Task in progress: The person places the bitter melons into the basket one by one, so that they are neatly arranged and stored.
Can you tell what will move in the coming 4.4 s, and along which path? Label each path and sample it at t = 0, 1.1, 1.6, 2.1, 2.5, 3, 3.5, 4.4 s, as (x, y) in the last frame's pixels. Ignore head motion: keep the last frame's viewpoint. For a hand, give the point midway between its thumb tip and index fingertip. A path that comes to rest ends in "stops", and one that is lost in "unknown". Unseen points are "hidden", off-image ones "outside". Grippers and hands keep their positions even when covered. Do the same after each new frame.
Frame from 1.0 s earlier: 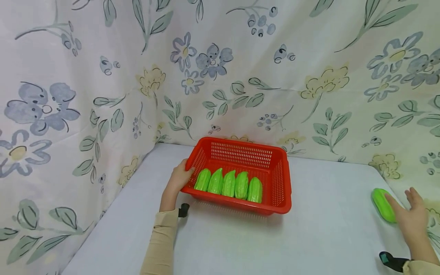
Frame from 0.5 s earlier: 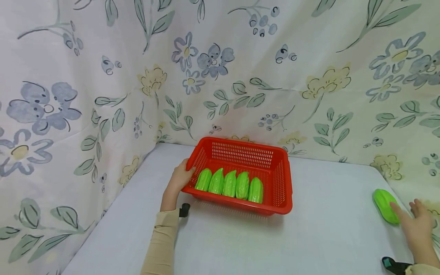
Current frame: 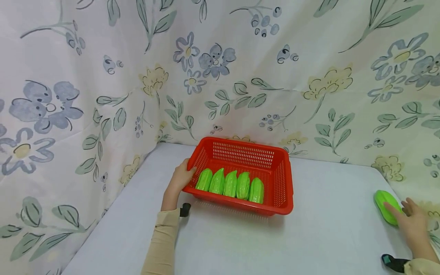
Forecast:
green bitter melon: (388, 207) (391, 203) (391, 192) (390, 180) (385, 171) (373, 161) (363, 154) (331, 147)
right hand: (404, 203) (405, 198) (404, 189) (406, 176) (401, 167) (387, 156) (376, 149) (340, 140)

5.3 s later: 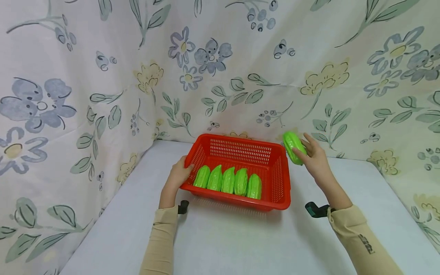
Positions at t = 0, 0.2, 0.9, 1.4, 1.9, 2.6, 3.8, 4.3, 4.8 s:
green bitter melon: (295, 147) (290, 150) (276, 159) (272, 165) (269, 171) (270, 176) (269, 182) stops
right hand: (301, 140) (295, 142) (278, 152) (272, 158) (264, 164) (261, 170) (263, 175) (265, 180) (270, 174)

